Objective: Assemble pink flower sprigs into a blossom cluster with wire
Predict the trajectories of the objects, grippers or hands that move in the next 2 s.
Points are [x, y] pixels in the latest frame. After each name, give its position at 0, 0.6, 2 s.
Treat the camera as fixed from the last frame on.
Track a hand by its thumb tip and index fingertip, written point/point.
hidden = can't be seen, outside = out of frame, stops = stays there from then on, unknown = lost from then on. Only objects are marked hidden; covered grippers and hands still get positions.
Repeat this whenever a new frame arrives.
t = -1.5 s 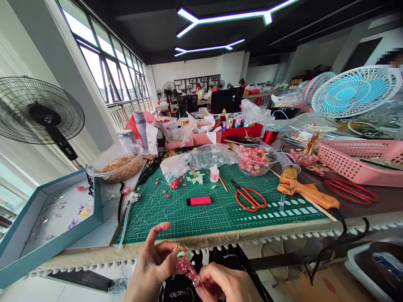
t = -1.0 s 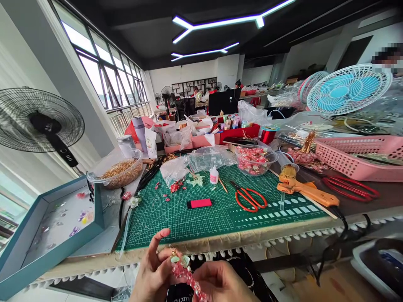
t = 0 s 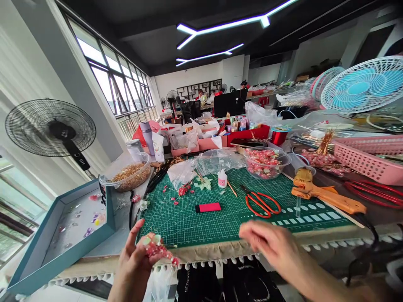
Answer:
pink blossom cluster with pale green leaves: [157, 250] [181, 256] [200, 244]
left hand: [153, 242]/[143, 222] [173, 241]/[163, 221] [201, 245]/[199, 244]
right hand: [238, 231]/[237, 240] [191, 254]/[198, 263] [215, 258]/[213, 244]

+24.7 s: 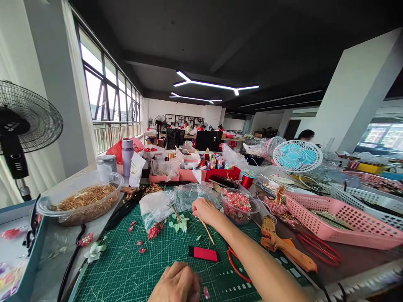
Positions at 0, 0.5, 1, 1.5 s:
right hand: [193, 213]/[195, 211] [193, 214]/[195, 213] [207, 181]/[206, 183] [214, 252]/[213, 257]

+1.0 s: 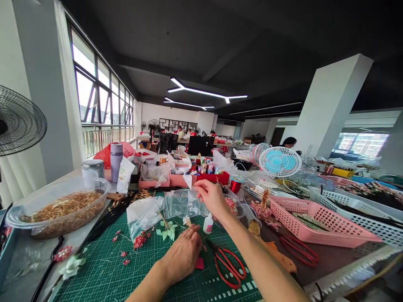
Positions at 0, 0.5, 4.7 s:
pink blossom cluster with pale green leaves: hidden [194, 263] outside
right hand: [195, 187]/[194, 189] [198, 260]/[197, 265] unknown

